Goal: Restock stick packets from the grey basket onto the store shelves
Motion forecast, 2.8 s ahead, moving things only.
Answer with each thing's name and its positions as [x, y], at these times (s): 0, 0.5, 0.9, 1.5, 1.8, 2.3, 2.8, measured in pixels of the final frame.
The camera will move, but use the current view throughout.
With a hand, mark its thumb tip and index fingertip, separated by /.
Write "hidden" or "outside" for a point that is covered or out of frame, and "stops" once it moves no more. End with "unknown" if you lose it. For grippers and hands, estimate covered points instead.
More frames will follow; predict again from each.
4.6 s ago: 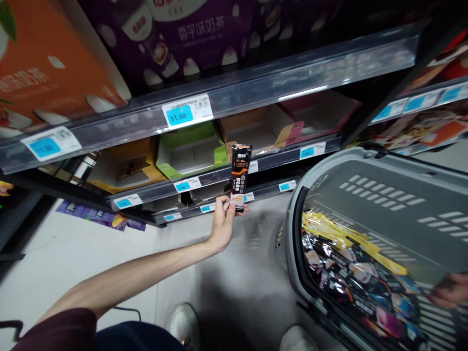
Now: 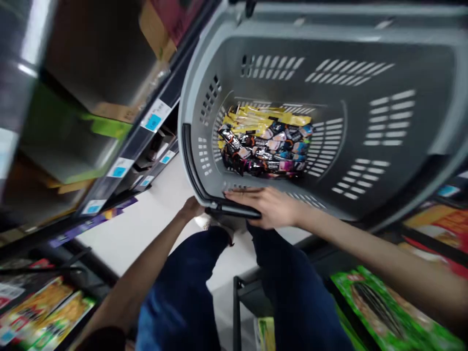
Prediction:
right hand: [248, 218]/[224, 196] [288, 304]/[284, 275] [288, 350]/[298, 314] [284, 340]/[287, 309] [282, 338]/[286, 308] [292, 283]/[284, 274] [268, 169]/[269, 160]

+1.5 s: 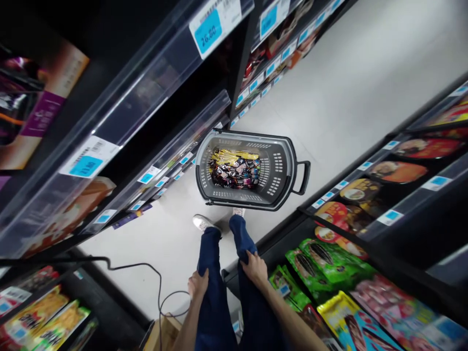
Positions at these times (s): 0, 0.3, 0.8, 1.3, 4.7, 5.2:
left hand: [206, 270]/[200, 274] [208, 269]/[201, 272] [208, 270]/[203, 274] [203, 266]/[201, 264] unknown
right hand: [244, 261]/[247, 251] [243, 260]/[247, 250] [245, 228]/[243, 229] [239, 183]/[240, 179] unknown

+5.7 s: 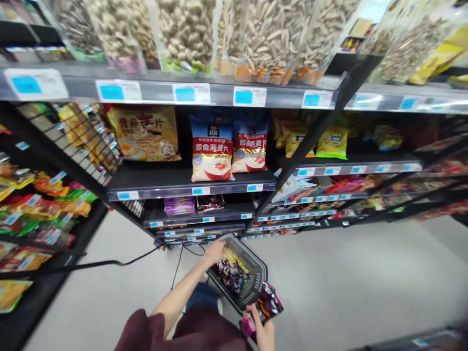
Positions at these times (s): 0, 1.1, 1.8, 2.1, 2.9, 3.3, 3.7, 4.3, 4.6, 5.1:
bunch of black and magenta stick packets: [262, 310] [249, 280] [257, 286] [268, 287] [288, 298] [296, 323] [308, 335] [306, 332] [312, 340] [307, 339]
black and magenta stick packet: hidden hidden hidden hidden hidden hidden [299, 325] [297, 320] [298, 316] [293, 314]
left hand: [230, 253]/[227, 248] [217, 204]/[216, 200] unknown
right hand: [254, 305]/[249, 308] [240, 269]/[237, 276] [250, 275]/[246, 281] [261, 276]/[256, 281] [296, 294]/[281, 287] [304, 323]/[300, 312] [308, 333]/[307, 325] [301, 327]/[301, 326] [298, 329]/[298, 328] [293, 325]/[294, 332]

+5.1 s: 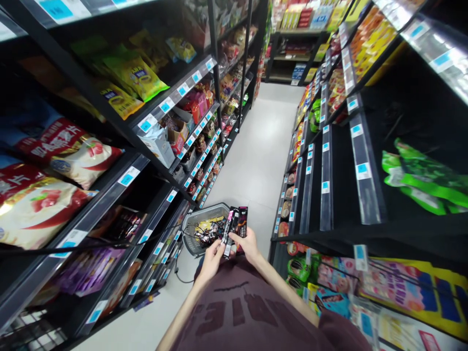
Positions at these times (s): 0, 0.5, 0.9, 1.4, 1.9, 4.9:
bunch of black and magenta stick packets: [241, 228] [248, 227] [251, 230] [253, 231] [253, 235] [196, 227]
left hand: [225, 244]/[229, 247] [225, 244]/[225, 240] [213, 234]/[215, 238] [205, 234]/[203, 226] [214, 245]/[216, 232] unknown
right hand: [230, 233]/[236, 233] [235, 231]/[240, 235] [237, 230]/[240, 229] [241, 227]/[248, 234] [237, 230]/[245, 237] [191, 227]/[198, 223]

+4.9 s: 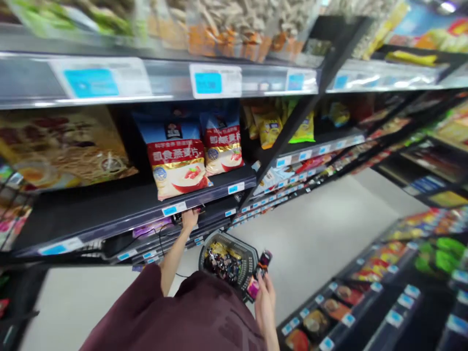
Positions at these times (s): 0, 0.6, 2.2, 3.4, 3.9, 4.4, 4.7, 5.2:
bunch of black and magenta stick packets: [259, 274] [223, 257] [223, 258] hidden hidden hidden hidden hidden
right hand: [259, 274]/[259, 270] [227, 274]/[228, 273] [215, 278]/[225, 272] [230, 287]/[232, 283] [233, 288]/[234, 285] [234, 290]/[235, 288] stops

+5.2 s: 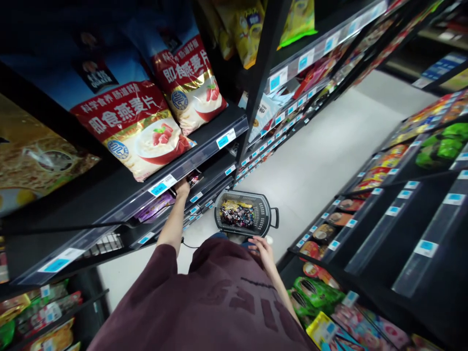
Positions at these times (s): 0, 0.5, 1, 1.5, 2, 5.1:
left hand: [192, 180]/[188, 176] [212, 192]/[214, 183] [242, 243]/[241, 241] [252, 231]/[250, 231] [241, 222]/[241, 219] unknown
right hand: [254, 239]/[254, 238] [261, 242]/[260, 242] [274, 238]/[277, 239] [267, 228]/[276, 227] unknown

